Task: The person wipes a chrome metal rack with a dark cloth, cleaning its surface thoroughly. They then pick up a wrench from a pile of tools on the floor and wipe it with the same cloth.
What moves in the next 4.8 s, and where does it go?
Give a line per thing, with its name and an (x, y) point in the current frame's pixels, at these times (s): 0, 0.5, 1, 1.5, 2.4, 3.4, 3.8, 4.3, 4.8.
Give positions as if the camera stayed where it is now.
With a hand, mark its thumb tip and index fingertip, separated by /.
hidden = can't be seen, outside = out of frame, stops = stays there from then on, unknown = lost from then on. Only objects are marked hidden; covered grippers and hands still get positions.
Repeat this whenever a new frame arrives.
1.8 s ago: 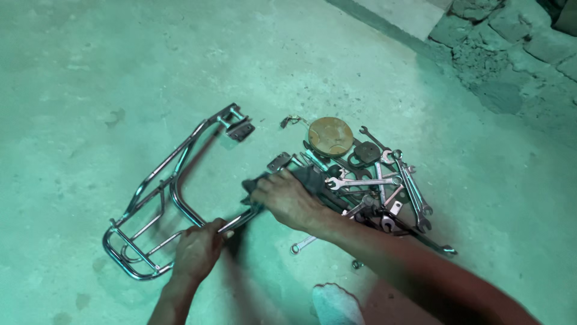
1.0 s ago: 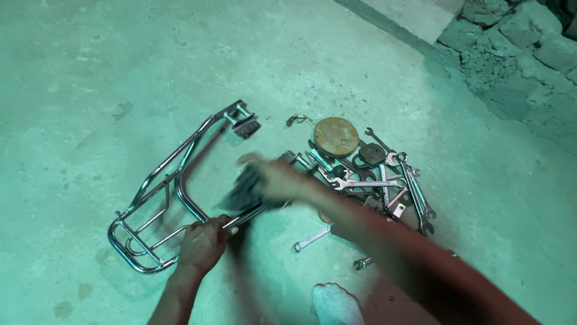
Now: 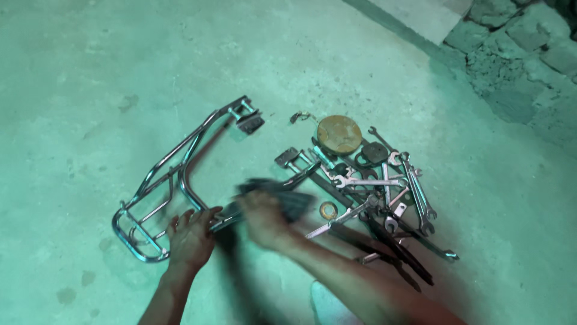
chrome metal luggage rack: (191, 194) (191, 197) (206, 200) (204, 205) (208, 208) (208, 210) (208, 211) (206, 212) (211, 208)
dark plaid cloth: (275, 199) (277, 200) (300, 172) (291, 171) (256, 219) (269, 205) (265, 206) (262, 206) (259, 212)
left hand: (206, 235)/(217, 210) (209, 237)/(222, 222) (252, 225)/(238, 208) (230, 245)/(221, 222) (209, 237)/(218, 217) (216, 237)/(219, 224) (218, 241)/(220, 225) (214, 236)/(216, 224) (218, 237)/(220, 222)
right hand: (251, 219)/(237, 197) (258, 221)/(241, 202) (284, 189)/(268, 180) (272, 194)/(264, 165) (237, 232)/(239, 215) (247, 203)/(254, 194) (250, 208)/(252, 194) (255, 214)/(252, 198) (253, 226)/(248, 216)

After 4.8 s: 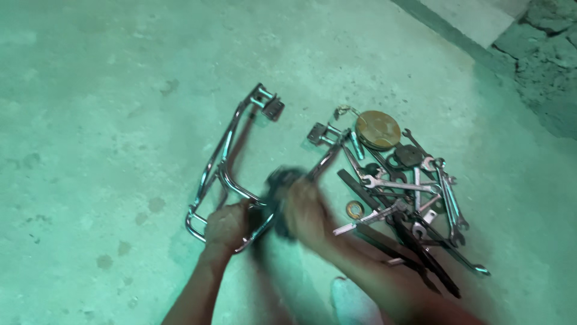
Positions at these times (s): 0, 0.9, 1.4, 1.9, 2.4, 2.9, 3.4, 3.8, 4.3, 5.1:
chrome metal luggage rack: (242, 190) (236, 192) (236, 192) (238, 194) (238, 195) (239, 196) (238, 194) (238, 193) (251, 195) (249, 201)
dark plaid cloth: (288, 199) (277, 215) (279, 209) (318, 166) (333, 156) (334, 156) (308, 180) (280, 204) (254, 213) (248, 222)
left hand: (246, 218)/(249, 204) (240, 217)/(244, 205) (239, 219)/(245, 206) (242, 219)/(246, 206) (242, 220)/(246, 206) (240, 218)/(248, 208) (244, 223)/(246, 208) (238, 223)/(245, 202) (210, 199)/(195, 179) (204, 214)/(219, 201)
right hand: (282, 212)/(278, 201) (278, 228)/(270, 215) (278, 204)/(278, 192) (315, 159)/(317, 152) (307, 161)/(310, 153) (341, 141)/(339, 129) (286, 210)/(279, 196) (250, 240)/(247, 224) (248, 192)/(250, 186) (249, 229)/(248, 218)

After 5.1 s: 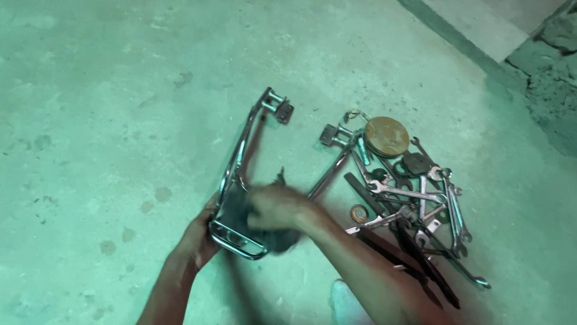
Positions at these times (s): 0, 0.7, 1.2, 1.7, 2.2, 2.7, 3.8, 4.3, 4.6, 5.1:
chrome metal luggage rack: (257, 197) (261, 198) (269, 203) (269, 201) (268, 203) (268, 202) (273, 205) (275, 205) (273, 202) (283, 206)
dark plaid cloth: (255, 217) (269, 212) (273, 215) (269, 216) (271, 225) (269, 218) (295, 195) (288, 190) (258, 192) (257, 165)
left hand: (212, 207)/(228, 196) (214, 186)/(233, 199) (227, 193)/(234, 193) (212, 192)/(235, 198) (198, 196)/(231, 199) (199, 195)/(230, 200) (212, 199)/(231, 204) (211, 197)/(230, 203) (207, 198)/(224, 207) (216, 202)/(215, 204)
right hand: (256, 224)/(255, 213) (243, 236)/(240, 213) (260, 245)/(251, 220) (271, 247)/(254, 232) (289, 251)/(266, 252) (288, 252)/(266, 245) (300, 206)/(298, 203) (294, 209)/(286, 201) (253, 218)/(249, 191) (239, 170)/(243, 147)

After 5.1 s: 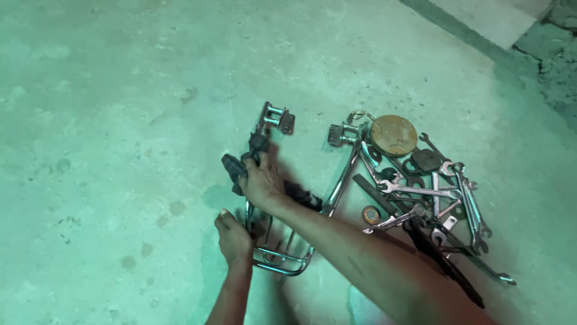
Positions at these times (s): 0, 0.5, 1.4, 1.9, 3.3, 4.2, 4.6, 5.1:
chrome metal luggage rack: (288, 210) (285, 213) (299, 222) (298, 211) (273, 175) (271, 172) stops
dark plaid cloth: (258, 172) (253, 161) (257, 162) (259, 130) (281, 136) (338, 102) (352, 101) (351, 77)
left hand: (221, 211)/(220, 213) (231, 207)/(233, 210) (248, 188)/(262, 201) (256, 173)/(264, 185) (283, 151)/(270, 137) (277, 156)/(268, 147) stops
right hand: (241, 178)/(243, 155) (240, 171)/(242, 149) (261, 171)/(246, 156) (257, 149)/(258, 125) (297, 155)/(281, 138) (334, 118)/(328, 102) (338, 117)/(331, 93) (351, 85)/(351, 63)

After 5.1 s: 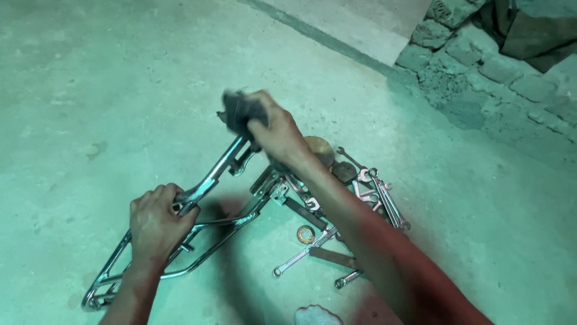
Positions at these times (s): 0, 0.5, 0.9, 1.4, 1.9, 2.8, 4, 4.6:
dark plaid cloth: (250, 119) (247, 116) (244, 124) (244, 132) (233, 158) (243, 91) (191, 186) (226, 181)
left hand: (195, 205)/(183, 197) (227, 175)/(215, 187) (229, 174)/(214, 188) (229, 180)/(213, 191) (225, 197)/(212, 187) (206, 209)/(192, 209) (210, 209)/(193, 189) (182, 204)/(174, 175)
right hand: (251, 127)/(248, 105) (227, 116)/(242, 111) (236, 136)/(234, 107) (256, 156)/(228, 139) (247, 191)/(213, 170) (240, 86)/(238, 74) (196, 132)/(180, 129) (240, 114)/(236, 102)

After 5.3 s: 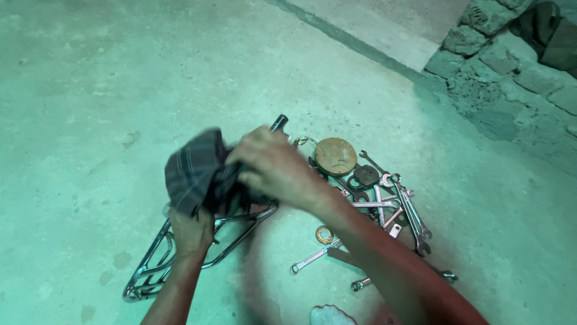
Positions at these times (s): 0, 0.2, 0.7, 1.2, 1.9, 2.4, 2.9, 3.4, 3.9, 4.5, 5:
dark plaid cloth: (215, 175) (221, 177) (213, 183) (263, 134) (231, 175) (256, 163) (191, 118) (251, 140) (265, 121) (277, 121) (267, 130)
left hand: (202, 198)/(206, 184) (202, 192)/(204, 184) (230, 197)/(208, 171) (227, 185)/(213, 165) (215, 189)/(218, 190) (215, 185)/(222, 190) (237, 197)/(222, 194) (228, 190)/(224, 188) (225, 188)/(222, 192) stops
right hand: (239, 183)/(229, 158) (248, 175)/(249, 155) (222, 186)/(224, 166) (272, 123)/(278, 109) (231, 178)/(235, 160) (255, 127)/(261, 121) (166, 95)/(177, 81) (259, 149)/(244, 126) (283, 147)/(270, 118) (304, 100)/(279, 108) (265, 95)/(259, 113)

